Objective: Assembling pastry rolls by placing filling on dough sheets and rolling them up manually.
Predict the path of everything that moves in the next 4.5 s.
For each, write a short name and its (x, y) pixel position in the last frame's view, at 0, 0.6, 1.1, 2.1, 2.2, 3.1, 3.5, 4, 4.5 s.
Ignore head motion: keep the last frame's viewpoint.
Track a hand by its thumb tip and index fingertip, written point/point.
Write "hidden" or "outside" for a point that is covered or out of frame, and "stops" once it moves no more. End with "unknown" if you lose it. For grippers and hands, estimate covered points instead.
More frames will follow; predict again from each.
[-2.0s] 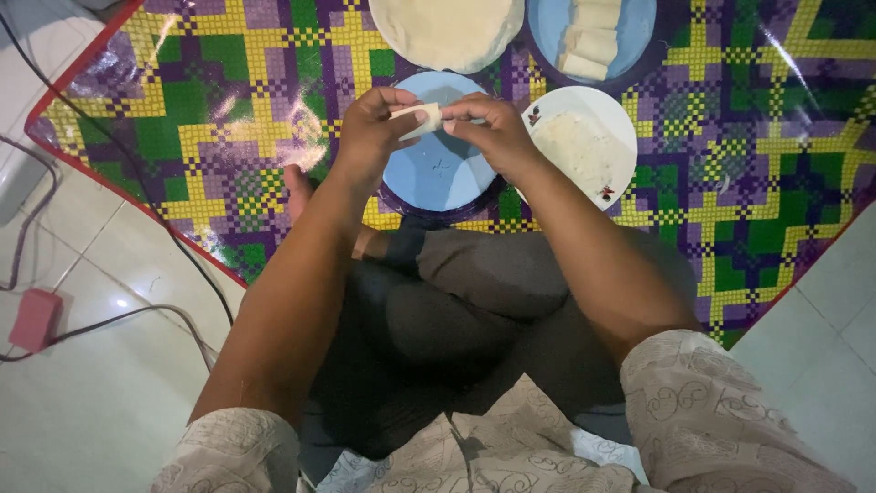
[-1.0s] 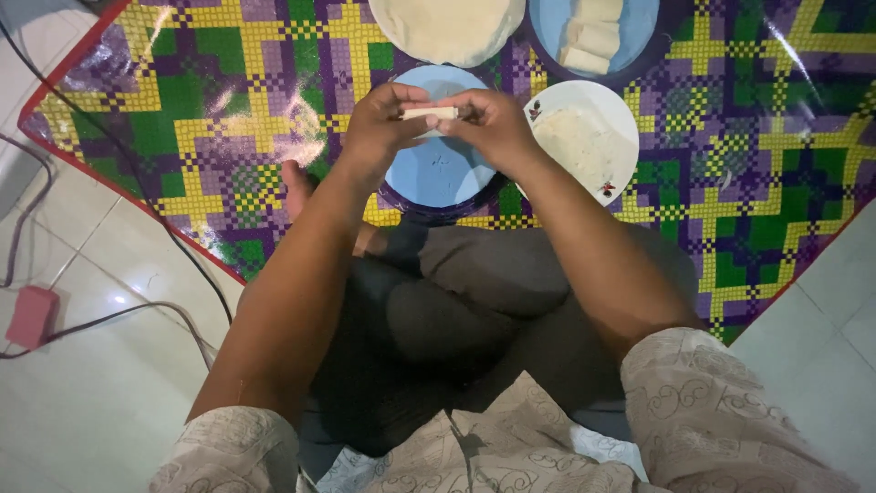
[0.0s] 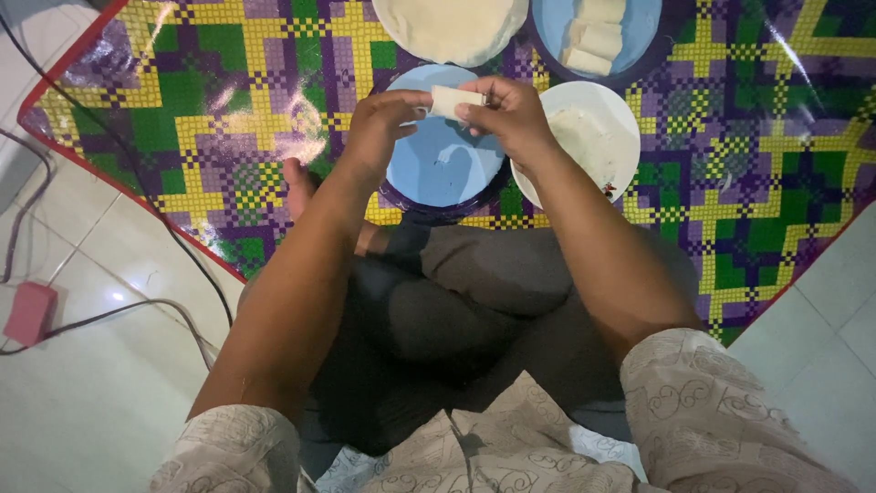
pale pastry roll: (457, 104) (454, 113) (461, 119) (480, 280) (477, 296) (460, 328) (459, 305) (450, 304) (437, 285)
left hand: (407, 110)/(429, 101) (409, 116)/(429, 108) (434, 120)/(429, 134) (465, 288)/(462, 250) (467, 298)/(464, 261) (467, 348)/(456, 306) (459, 328)/(453, 283) (447, 318)/(442, 275) (437, 302)/(432, 261)
right hand: (462, 115)/(457, 94) (459, 123)/(455, 103) (464, 130)/(463, 109) (488, 287)/(490, 255) (482, 302)/(485, 269) (468, 334)/(479, 300) (468, 313)/(475, 279) (466, 321)/(468, 289) (454, 293)/(458, 268)

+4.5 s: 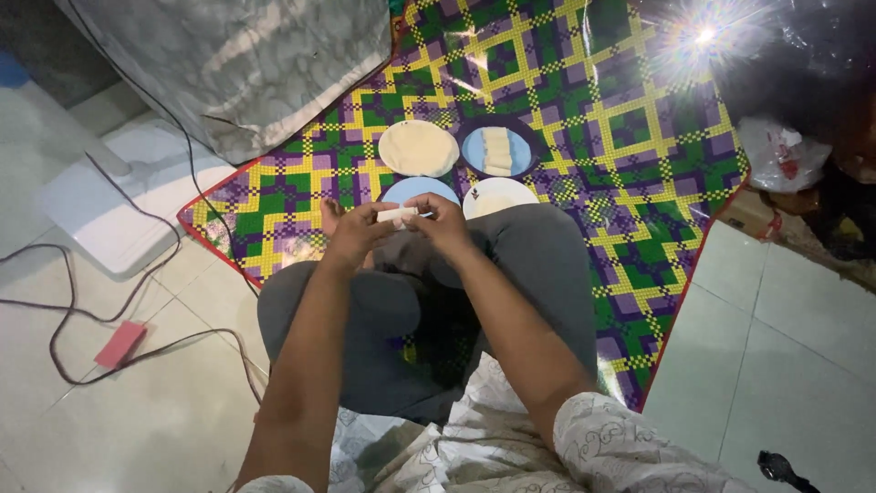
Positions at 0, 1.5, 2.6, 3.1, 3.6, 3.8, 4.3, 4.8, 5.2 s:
pale pastry roll: (397, 216) (369, 229) (447, 158) (439, 153) (433, 161) (436, 161) (444, 158) (431, 155) (435, 159)
left hand: (397, 225)/(394, 208) (369, 235)/(365, 217) (452, 160)/(446, 151) (442, 160)/(438, 144) (434, 163)/(426, 151) (437, 163)/(432, 151) (447, 167)/(443, 149) (437, 158)/(430, 146) (439, 163)/(434, 150)
right hand: (406, 218)/(407, 205) (407, 212)/(406, 192) (480, 154)/(467, 143) (468, 173)/(456, 154) (477, 166)/(461, 148) (473, 167)/(460, 147) (468, 172)/(460, 152) (481, 166)/(468, 146) (472, 177)/(457, 141)

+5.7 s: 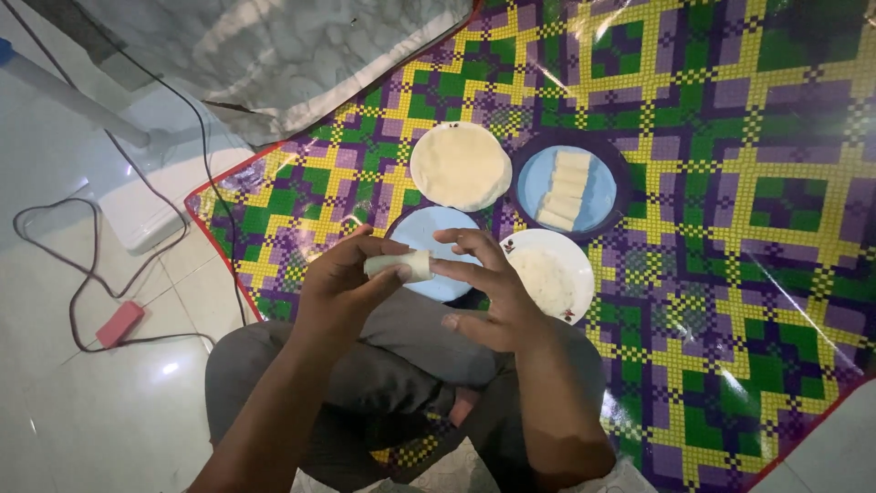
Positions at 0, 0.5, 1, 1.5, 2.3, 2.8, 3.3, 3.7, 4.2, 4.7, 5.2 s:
pale pastry roll: (397, 267) (398, 268) (404, 271) (411, 275) (417, 277) (411, 270) (408, 270) (404, 272) (408, 275) (412, 279) (426, 278)
left hand: (403, 275)/(401, 253) (402, 278)/(402, 254) (409, 281)/(410, 257) (417, 284)/(416, 262) (422, 289)/(422, 267) (419, 281)/(416, 261) (412, 280)/(410, 258) (408, 281)/(407, 258) (414, 285)/(410, 262) (417, 289)/(415, 269) (428, 293)/(426, 267)
right hand: (438, 320)/(425, 264) (450, 310)/(449, 253) (446, 314)/(438, 265) (457, 325)/(441, 281) (444, 322)/(442, 277) (461, 322)/(444, 273) (464, 313)/(446, 270) (453, 310)/(439, 270) (442, 321)/(435, 279) (448, 300)/(463, 266) (440, 291)/(443, 262)

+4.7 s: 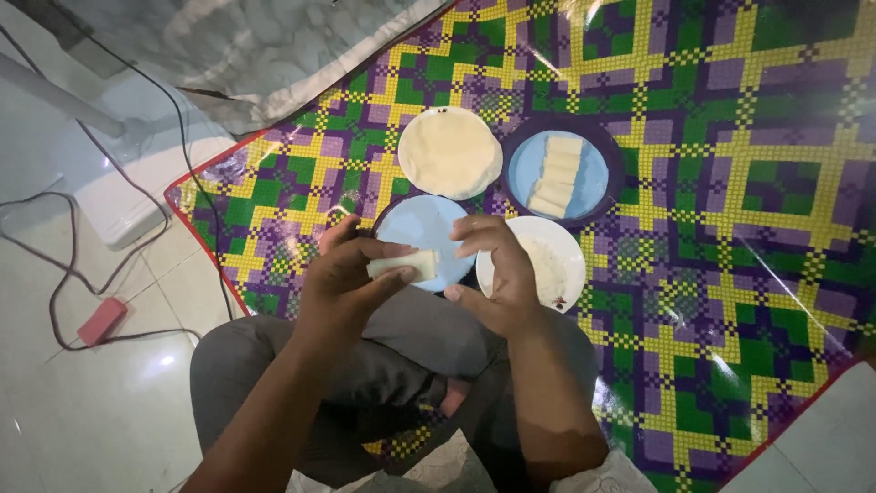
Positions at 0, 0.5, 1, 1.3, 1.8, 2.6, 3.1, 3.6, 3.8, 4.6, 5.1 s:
pale pastry roll: (404, 267) (418, 265) (427, 260) (428, 264) (428, 264) (430, 266) (447, 253) (451, 255) stops
left hand: (409, 276)/(407, 256) (421, 281)/(418, 254) (413, 276)/(409, 252) (420, 278)/(415, 254) (422, 278)/(419, 251) (421, 282)/(417, 255) (400, 264)/(399, 248) (401, 279)/(417, 246) (401, 281)/(419, 248) (408, 284)/(423, 256) (416, 285)/(428, 260)
right hand: (442, 287)/(456, 252) (433, 278)/(436, 248) (438, 274)/(436, 245) (443, 275)/(441, 253) (441, 272)/(442, 251) (443, 273)/(445, 254) (459, 259)/(459, 237) (463, 260)/(465, 236) (463, 260)/(467, 236) (464, 259)/(466, 236) (463, 266)/(465, 244)

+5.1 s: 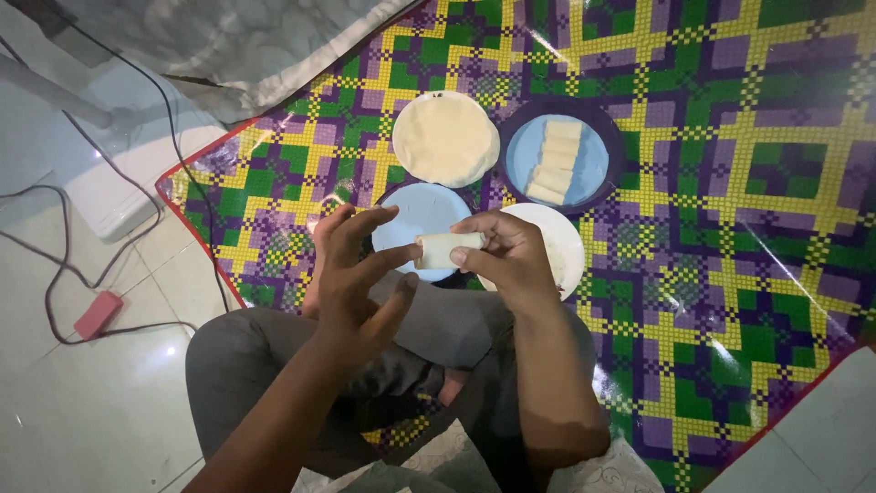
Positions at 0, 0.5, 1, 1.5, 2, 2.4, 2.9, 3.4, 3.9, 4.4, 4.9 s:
pale pastry roll: (449, 251) (447, 251) (446, 249) (437, 251) (430, 250) (428, 251) (414, 249) (410, 249) (408, 251) (402, 250) (398, 246)
left hand: (412, 277)/(424, 252) (418, 280)/(422, 256) (423, 278)/(427, 255) (426, 271)/(411, 231) (416, 261)/(409, 234) (417, 259)/(411, 231) (411, 255)/(402, 231) (409, 253)/(402, 228) (406, 254)/(400, 233) (403, 251)/(395, 230) (401, 247)/(391, 228)
right hand: (461, 257)/(463, 234) (458, 258)/(460, 236) (458, 256)/(460, 236) (450, 257)/(452, 238) (447, 259)/(445, 235) (446, 253)/(443, 234) (458, 240)/(458, 211) (455, 245)/(441, 231) (435, 265)/(430, 246) (457, 260)/(442, 233) (437, 269)/(427, 239)

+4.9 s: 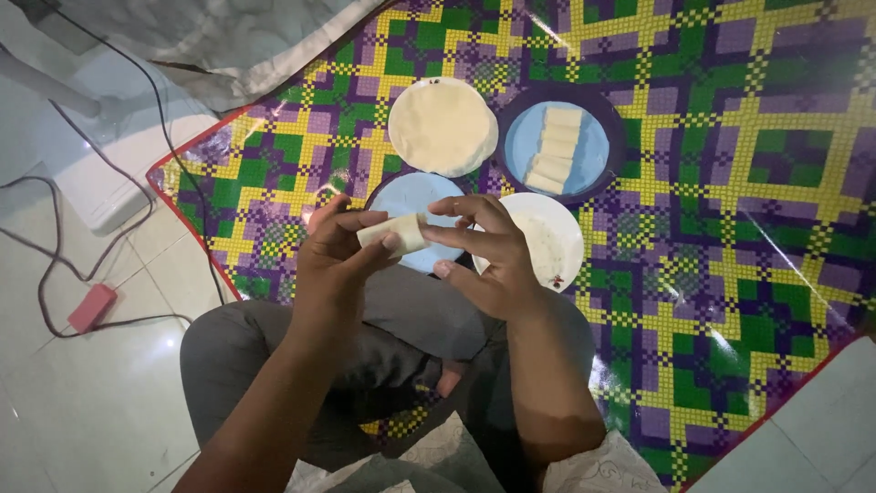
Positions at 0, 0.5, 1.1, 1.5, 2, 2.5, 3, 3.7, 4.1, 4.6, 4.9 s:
pale pastry roll: (391, 237) (392, 238) (393, 238) (391, 240) (395, 242) (389, 240) (388, 240) (400, 245) (404, 249) (418, 243) (421, 242)
left hand: (394, 238)/(383, 218) (393, 242)/(383, 222) (391, 242)/(381, 221) (390, 242)/(382, 222) (395, 244)/(386, 225) (389, 242)/(379, 223) (389, 243)/(378, 224) (399, 250)/(389, 228) (409, 260)/(400, 239) (410, 255)/(404, 225) (404, 254)/(399, 228)
right hand: (431, 260)/(420, 229) (416, 278)/(410, 235) (436, 261)/(425, 216) (432, 267)/(420, 229) (418, 274)/(415, 235) (433, 264)/(431, 225) (418, 269)/(414, 230) (428, 260)/(426, 232) (420, 267)/(434, 216) (443, 248)/(443, 225) (445, 246)/(443, 222)

